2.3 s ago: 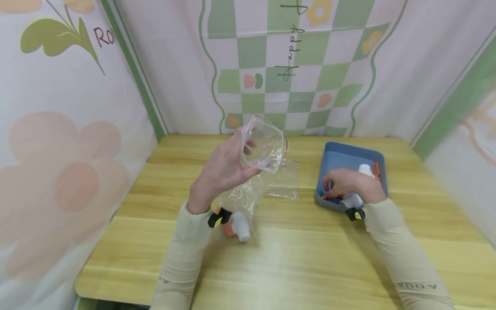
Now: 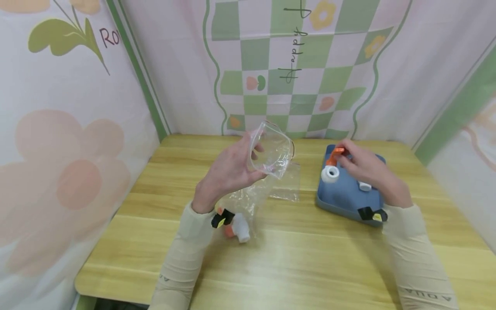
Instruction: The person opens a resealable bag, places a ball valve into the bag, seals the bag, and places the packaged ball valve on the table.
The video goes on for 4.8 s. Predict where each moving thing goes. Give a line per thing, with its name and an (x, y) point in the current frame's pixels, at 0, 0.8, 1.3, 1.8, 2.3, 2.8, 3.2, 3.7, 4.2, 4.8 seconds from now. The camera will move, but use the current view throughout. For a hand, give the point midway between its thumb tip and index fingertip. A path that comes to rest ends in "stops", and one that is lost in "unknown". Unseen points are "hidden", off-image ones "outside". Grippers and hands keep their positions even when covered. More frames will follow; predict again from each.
clear resealable bag: (270, 155) (277, 158) (279, 163) (283, 169) (279, 179) (279, 191) (280, 193) (281, 192) (280, 187) (283, 190)
white ball valve with orange handle: (332, 169) (328, 153) (329, 155) (322, 152) (298, 161) (289, 168) (288, 172) (287, 174) (280, 167) (285, 167)
left hand: (279, 150) (285, 156) (288, 159) (294, 162) (299, 166) (305, 173) (308, 172) (308, 174) (300, 166) (303, 162)
right hand: (346, 155) (345, 137) (350, 135) (348, 132) (318, 143) (305, 153) (298, 159) (301, 152) (311, 176) (310, 160)

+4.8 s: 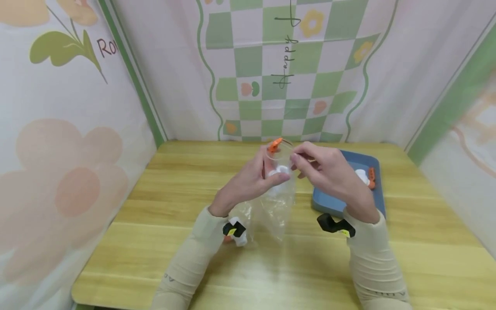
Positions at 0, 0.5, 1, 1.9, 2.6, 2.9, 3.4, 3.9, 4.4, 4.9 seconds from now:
clear resealable bag: (277, 191) (278, 188) (287, 177) (283, 182) (274, 194) (277, 201) stops
white ball valve with orange handle: (277, 169) (272, 197) (286, 193) (267, 194) (262, 203) (263, 209) (268, 211) (275, 214) (269, 213) (270, 216)
left hand: (295, 163) (292, 159) (278, 148) (272, 157) (281, 172) (285, 177) stops
right hand: (302, 161) (299, 156) (309, 151) (325, 170) (294, 177) (292, 181) stops

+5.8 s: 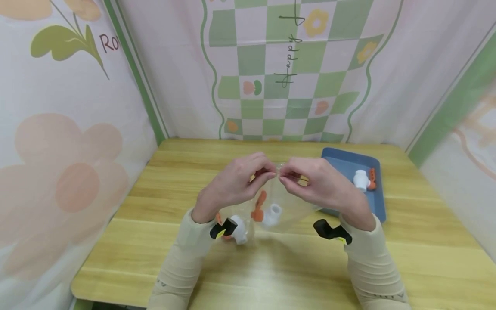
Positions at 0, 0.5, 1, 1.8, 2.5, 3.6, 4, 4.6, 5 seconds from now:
clear resealable bag: (279, 200) (278, 199) (276, 198) (272, 195) (265, 193) (269, 193) (269, 193) (268, 190) (267, 190)
white ball valve with orange handle: (268, 214) (266, 212) (265, 210) (260, 207) (252, 203) (257, 205) stops
left hand: (285, 177) (282, 175) (278, 172) (270, 167) (263, 164) (264, 165) (263, 163) (259, 157) (257, 155)
right hand: (291, 181) (295, 183) (296, 182) (296, 181) (298, 183) (298, 179) (300, 180) (304, 180) (305, 181)

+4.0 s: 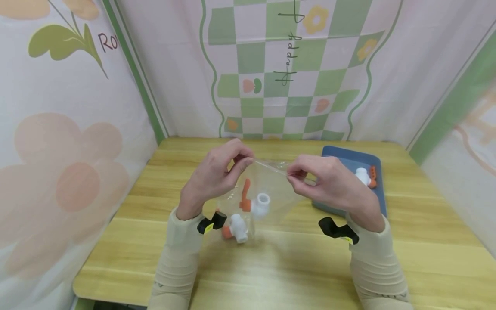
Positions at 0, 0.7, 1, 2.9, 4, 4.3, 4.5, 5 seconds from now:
clear resealable bag: (268, 193) (267, 189) (267, 190) (259, 174) (242, 168) (239, 164) (238, 163) (241, 166)
white ball valve with orange handle: (257, 204) (258, 201) (256, 202) (245, 189) (238, 181) (237, 180) stops
left hand: (263, 163) (258, 156) (257, 154) (240, 144) (228, 146) (228, 142) (230, 141) (232, 153)
right hand: (299, 180) (304, 179) (304, 180) (305, 162) (273, 148) (268, 141) (267, 138) (269, 146)

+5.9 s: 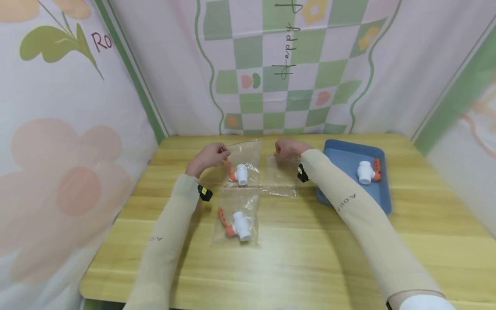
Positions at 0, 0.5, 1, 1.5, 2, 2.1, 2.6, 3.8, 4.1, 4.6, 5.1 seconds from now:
clear resealable bag: (281, 176) (281, 176) (280, 176) (282, 160) (283, 150) (284, 150) (281, 148) (271, 140) (277, 140) (274, 142) (273, 141)
left hand: (239, 155) (255, 155) (275, 159) (285, 153) (298, 152) (297, 153) (291, 151) (286, 151) (281, 146) (274, 142) (279, 142)
right hand: (289, 157) (295, 159) (302, 152) (292, 145) (293, 145) (294, 147) (293, 145) (289, 147) (291, 146) (298, 136) (300, 128)

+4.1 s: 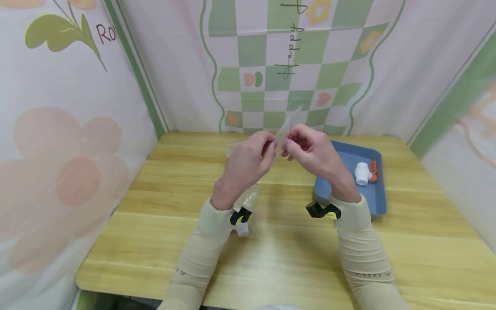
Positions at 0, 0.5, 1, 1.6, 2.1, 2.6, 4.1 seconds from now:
clear resealable bag: (285, 136) (282, 138) (281, 137) (279, 140) (282, 139) (282, 142) (276, 144)
right hand: (295, 144) (303, 134) (305, 127) (297, 133) (305, 127) (302, 129) (311, 129)

